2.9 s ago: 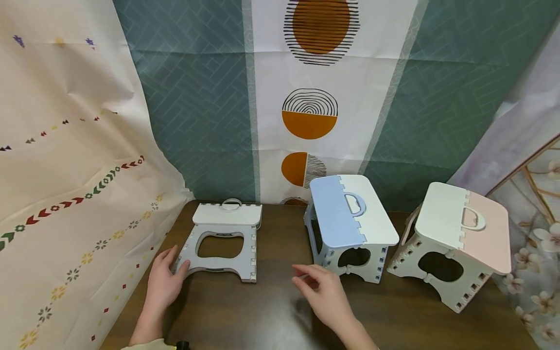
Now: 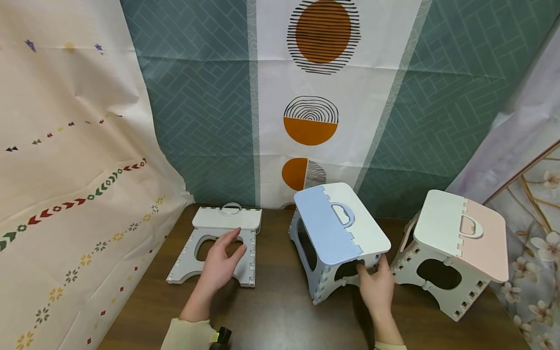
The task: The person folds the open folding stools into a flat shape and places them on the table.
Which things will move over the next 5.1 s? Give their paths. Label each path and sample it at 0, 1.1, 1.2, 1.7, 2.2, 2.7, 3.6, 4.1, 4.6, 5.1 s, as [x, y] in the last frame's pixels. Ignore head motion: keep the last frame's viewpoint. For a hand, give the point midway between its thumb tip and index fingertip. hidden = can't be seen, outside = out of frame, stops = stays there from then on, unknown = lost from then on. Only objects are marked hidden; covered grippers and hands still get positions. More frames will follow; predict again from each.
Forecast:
blue and white folding stool: [338, 237] [320, 251] [319, 252] [311, 260] [311, 260] [314, 260] [316, 256] [313, 248] [320, 245] [321, 241]
left hand: [240, 238] [260, 250] [262, 251] [266, 256] [267, 257] [269, 258] [273, 263] [274, 262] [282, 267] [284, 271]
right hand: [364, 260] [354, 259] [353, 259] [346, 261] [348, 261] [351, 254] [363, 251] [363, 265] [348, 282] [348, 278]

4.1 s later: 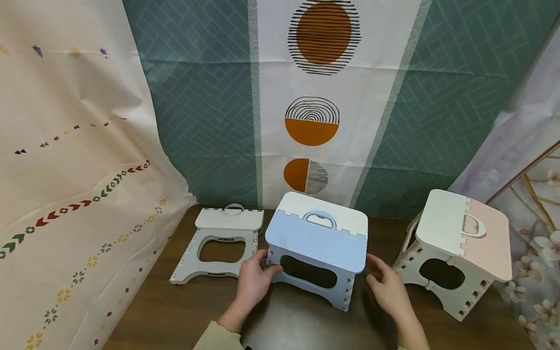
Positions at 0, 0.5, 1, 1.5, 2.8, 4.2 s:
left hand: [276, 262] [285, 267] [287, 271] [285, 274] [284, 279] [283, 279]
right hand: [366, 264] [351, 282] [351, 277] [348, 278] [345, 280] [344, 279]

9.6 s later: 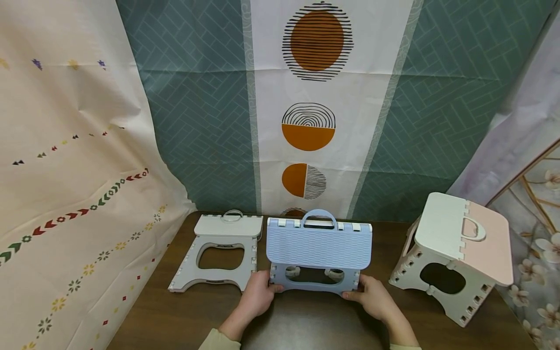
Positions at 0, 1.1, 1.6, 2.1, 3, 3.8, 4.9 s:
left hand: [279, 277] [279, 288] [274, 276] [277, 271] [278, 273] stops
right hand: [341, 291] [339, 292] [342, 294] [351, 286] [348, 290] [345, 289] [343, 286]

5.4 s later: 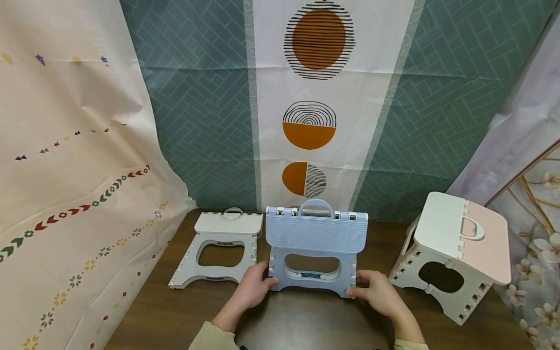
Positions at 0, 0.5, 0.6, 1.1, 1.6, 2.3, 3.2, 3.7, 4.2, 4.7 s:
blue and white folding stool: [315, 249] [315, 246] [315, 246] [313, 244] [314, 243] [311, 244] [307, 253] [305, 252] [301, 251] [298, 251]
right hand: [343, 287] [342, 288] [342, 287] [341, 286] [341, 287] [343, 285] [343, 283] [339, 286] [335, 283] [332, 281]

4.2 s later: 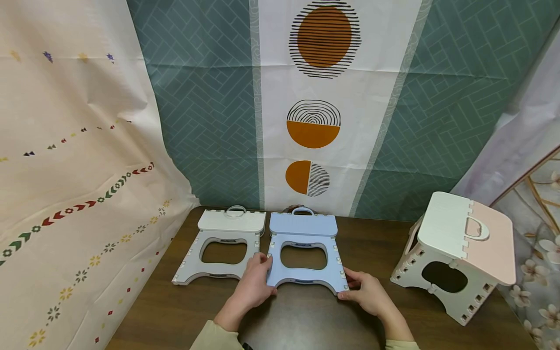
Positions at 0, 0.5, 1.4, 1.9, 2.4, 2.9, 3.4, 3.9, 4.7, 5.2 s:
pink and white folding stool: [458, 253] [458, 253] [458, 253] [458, 253] [458, 253] [458, 253] [458, 254] [457, 254] [441, 250] [442, 251]
left hand: [272, 275] [274, 270] [276, 270] [277, 267] [275, 265] stops
right hand: [337, 282] [334, 280] [335, 278] [361, 270] [416, 278] [473, 294] [491, 299] [470, 289] [454, 288] [493, 260]

